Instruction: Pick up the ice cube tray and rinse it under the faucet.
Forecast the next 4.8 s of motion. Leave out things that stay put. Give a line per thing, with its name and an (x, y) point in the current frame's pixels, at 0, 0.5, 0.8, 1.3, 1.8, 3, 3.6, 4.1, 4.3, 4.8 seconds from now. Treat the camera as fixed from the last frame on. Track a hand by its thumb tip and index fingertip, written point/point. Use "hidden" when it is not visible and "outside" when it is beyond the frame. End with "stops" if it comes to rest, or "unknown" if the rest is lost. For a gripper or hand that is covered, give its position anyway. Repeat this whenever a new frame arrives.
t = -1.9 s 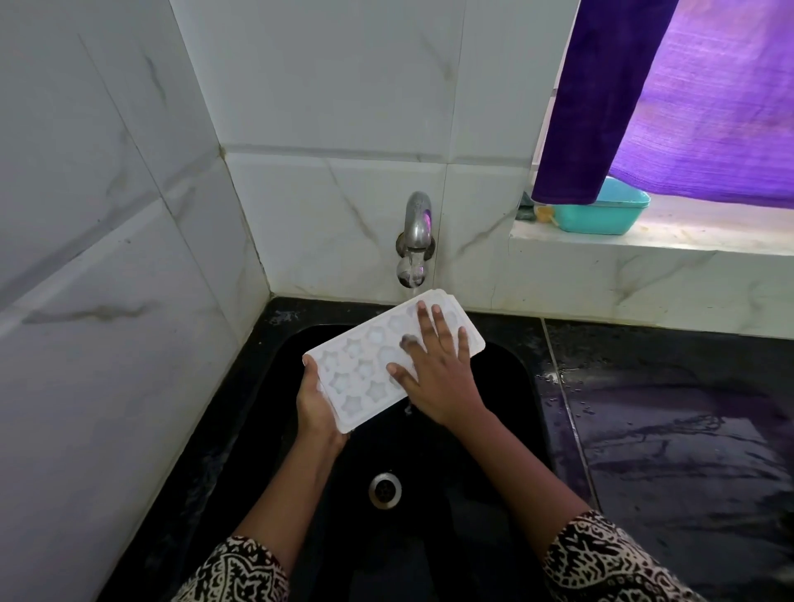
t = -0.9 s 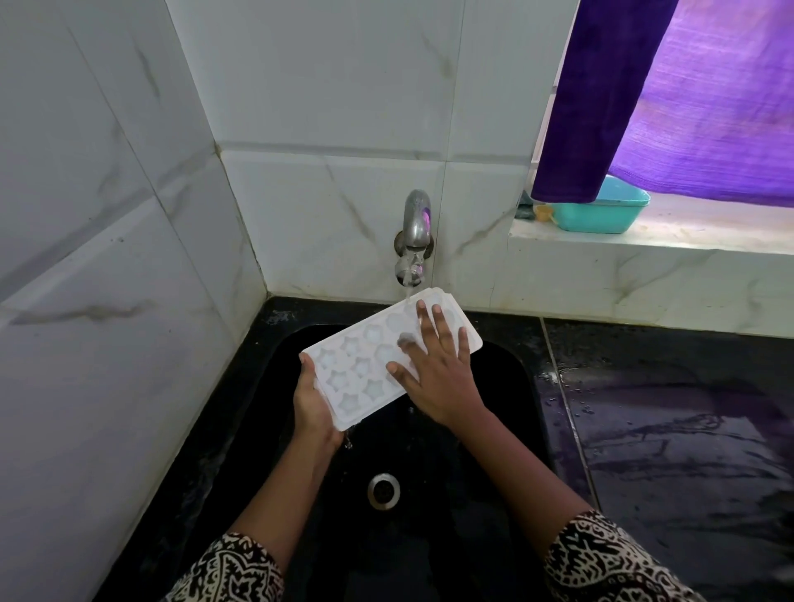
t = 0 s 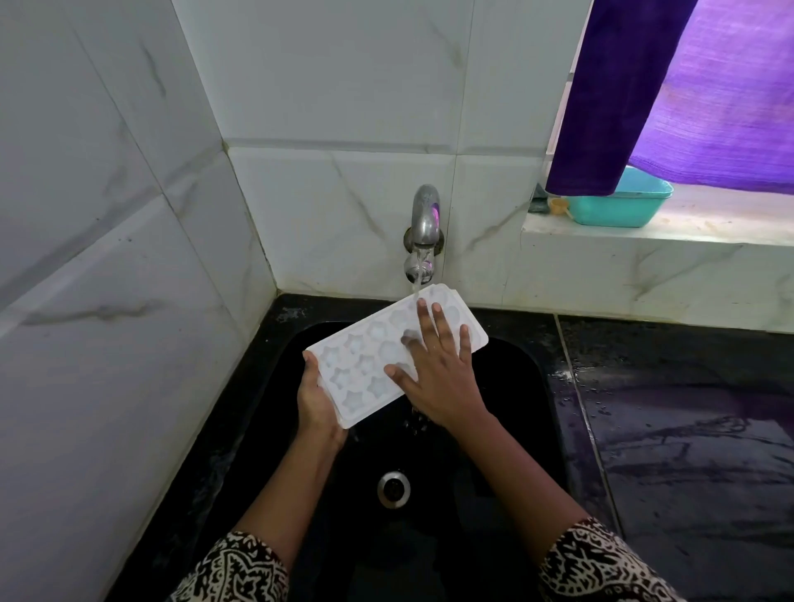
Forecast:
white ice cube tray: (396, 355) (390, 357) (395, 356) (395, 349) (391, 352) (388, 357) (392, 355) (393, 359) (398, 373) (432, 372)
left hand: (308, 350)/(354, 351) (308, 352)/(351, 351) (311, 350)/(355, 348) (314, 340)/(357, 341) (309, 342)/(352, 342) (305, 347)/(346, 348) (312, 345)/(354, 345) (311, 349)/(355, 350) (321, 361)/(365, 363) (348, 349)/(393, 357)
right hand: (388, 359)/(402, 339) (422, 372)/(428, 356) (405, 380)/(415, 361) (408, 359)/(418, 357) (406, 371)/(412, 362) (411, 371)/(413, 366) (412, 366)/(418, 366) (399, 379)/(412, 374) (425, 355)/(431, 364) (402, 346)/(415, 352)

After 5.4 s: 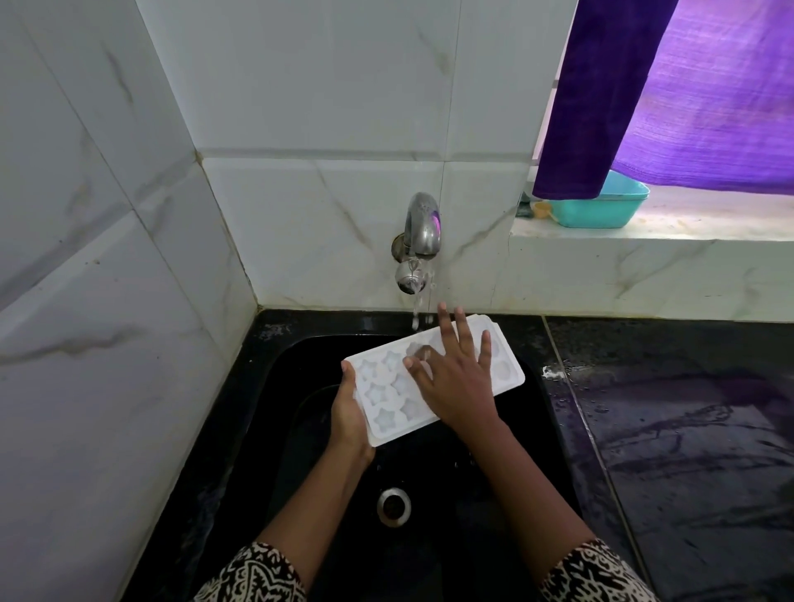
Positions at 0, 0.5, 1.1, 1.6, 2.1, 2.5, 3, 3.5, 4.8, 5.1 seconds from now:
white ice cube tray: (434, 379) (428, 379) (428, 380) (427, 372) (428, 376) (421, 371) (422, 364) stops
left hand: (347, 362)/(394, 366) (339, 363)/(387, 367) (338, 362)/(384, 366) (339, 359)/(386, 360) (340, 361)/(384, 366) (335, 361)/(379, 363) (335, 355)/(382, 356) stops
right hand: (408, 356)/(415, 354) (400, 365)/(409, 355) (401, 364)/(408, 349) (393, 368)/(404, 346) (389, 363)/(404, 350) (404, 393)/(408, 363) (394, 373)/(404, 359) (404, 369)/(407, 355) (394, 367)/(406, 356) (396, 371)/(406, 355)

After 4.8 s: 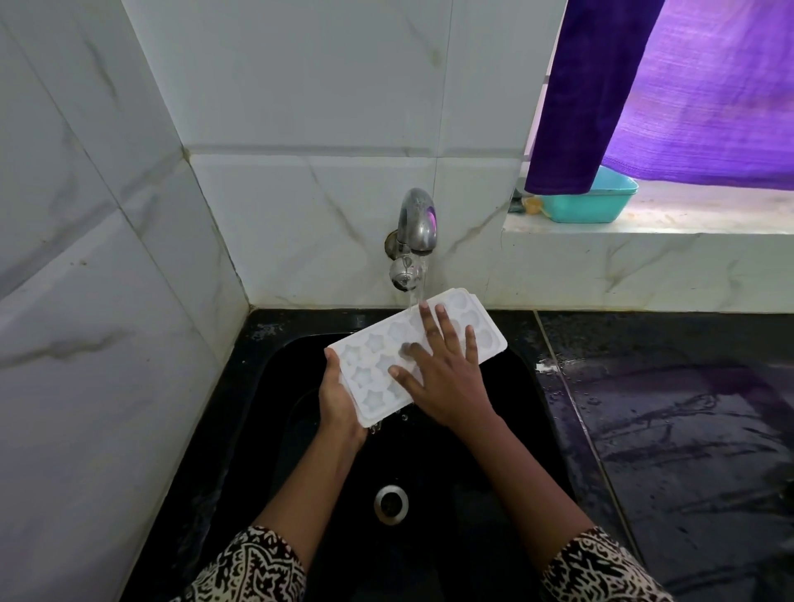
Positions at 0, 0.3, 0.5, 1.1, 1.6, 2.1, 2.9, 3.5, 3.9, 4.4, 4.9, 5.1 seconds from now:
white ice cube tray: (416, 356) (416, 357) (411, 357) (410, 348) (404, 347) (400, 355) (401, 351) (416, 350) (415, 355) (439, 362) (455, 367) (453, 359)
left hand: (331, 348)/(378, 349) (330, 349)/(376, 351) (326, 349)/(370, 349) (329, 339)/(371, 338) (322, 342)/(365, 340) (319, 347)/(361, 348) (319, 343)/(364, 343) (331, 341)/(376, 340) (331, 353)/(378, 350) (353, 348)/(401, 348) (368, 343)/(416, 348) (367, 342)/(412, 342)
right hand: (391, 364)/(402, 353) (393, 368)/(402, 352) (401, 370)/(406, 351) (407, 373)/(414, 371) (391, 381)/(401, 361) (400, 376)/(407, 379) (379, 378)/(396, 372) (413, 387)/(421, 370) (394, 385)/(409, 375) (386, 356)/(394, 344) (408, 349)/(417, 353) (392, 355)/(406, 350)

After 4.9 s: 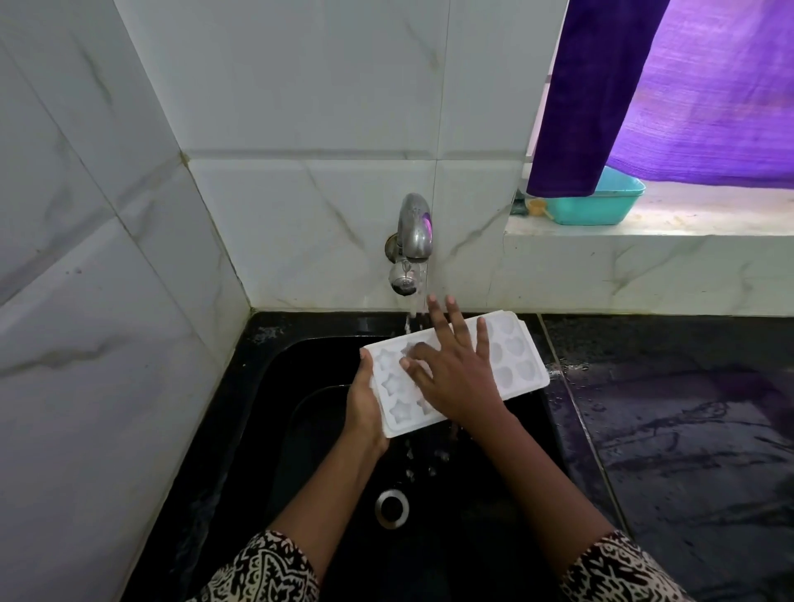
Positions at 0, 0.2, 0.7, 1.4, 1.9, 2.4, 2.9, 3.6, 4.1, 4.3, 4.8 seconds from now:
white ice cube tray: (454, 372) (453, 364) (434, 367) (458, 387) (461, 399) (455, 392) (451, 383) (449, 377) (448, 380) (448, 383) (450, 387)
left hand: (366, 348)/(416, 353) (366, 347)/(411, 347) (349, 350)/(396, 355) (372, 364)/(419, 368) (374, 374)/(421, 376) (368, 370)/(414, 371) (363, 363)/(409, 363) (364, 350)/(412, 356) (363, 358)/(407, 362) stops
right hand: (406, 355)/(416, 358) (390, 361)/(405, 355) (398, 366)/(398, 352) (404, 388)/(415, 377) (403, 399)/(412, 389) (400, 393)/(403, 381) (395, 382)/(403, 372) (407, 374)/(412, 361) (412, 378)/(406, 371) (414, 388)/(414, 377) (411, 387)/(410, 369)

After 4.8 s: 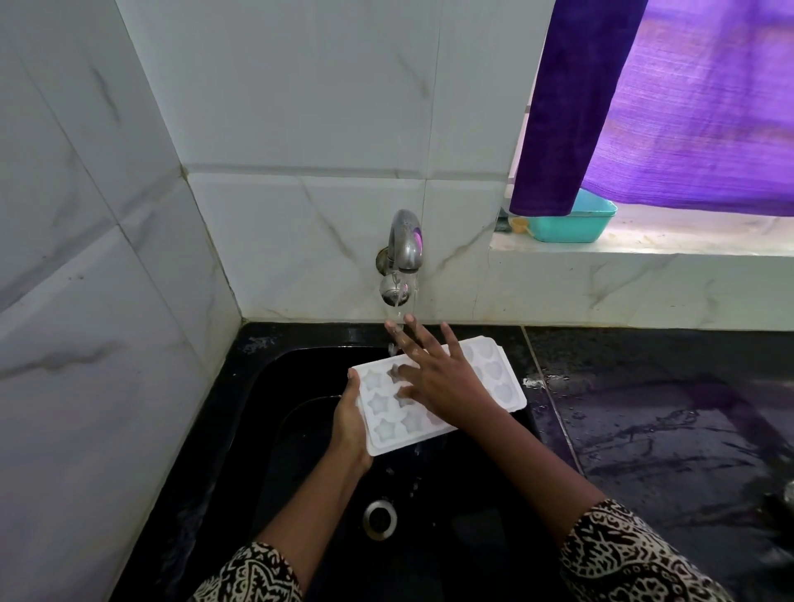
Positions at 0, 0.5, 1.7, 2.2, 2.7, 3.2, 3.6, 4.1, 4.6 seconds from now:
white ice cube tray: (438, 395) (439, 392) (429, 377) (426, 378) (425, 377) (428, 383) (426, 380) stops
right hand: (400, 396)/(400, 377) (391, 375)/(398, 380) (379, 402)/(387, 385) (383, 402)/(387, 386) (381, 403)/(386, 388) (384, 410)/(392, 395) (384, 401)/(390, 387) (385, 419)/(399, 402) (381, 408)/(384, 388)

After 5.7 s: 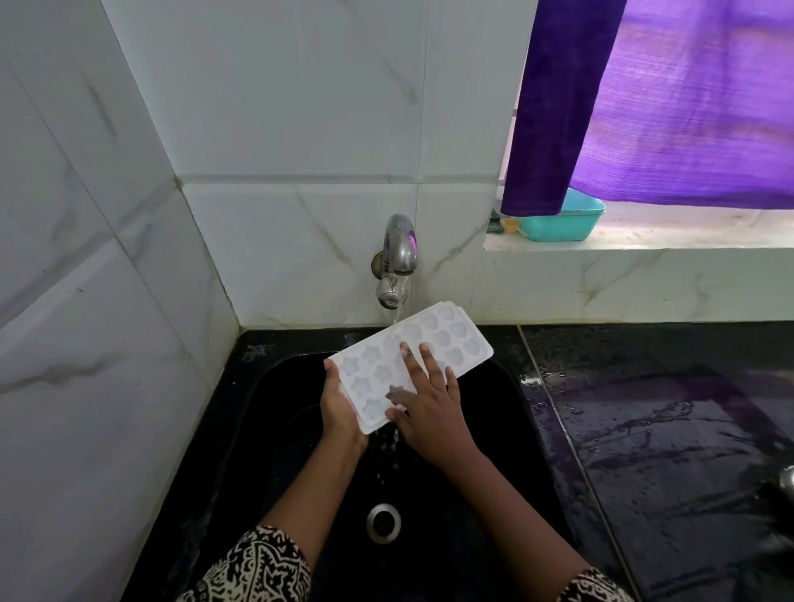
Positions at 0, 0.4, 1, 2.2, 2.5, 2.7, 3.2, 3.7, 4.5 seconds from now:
white ice cube tray: (408, 365) (410, 360) (416, 359) (423, 376) (444, 384) (457, 388) (459, 384) (458, 381) (451, 374)
left hand: (330, 359)/(374, 358) (331, 353)/(376, 352) (337, 351)/(384, 350) (345, 365)/(392, 367) (359, 370)/(406, 370) (370, 368)/(416, 370) (374, 361)/(419, 366) (372, 355)/(418, 361) (367, 353)/(411, 354)
right hand: (389, 405)/(389, 395) (391, 401)/(393, 392) (400, 403)/(404, 395) (399, 424)/(414, 412) (390, 400)/(399, 381) (388, 392)/(392, 389) (382, 377)/(392, 382) (386, 369)/(391, 373) (392, 388)/(395, 387)

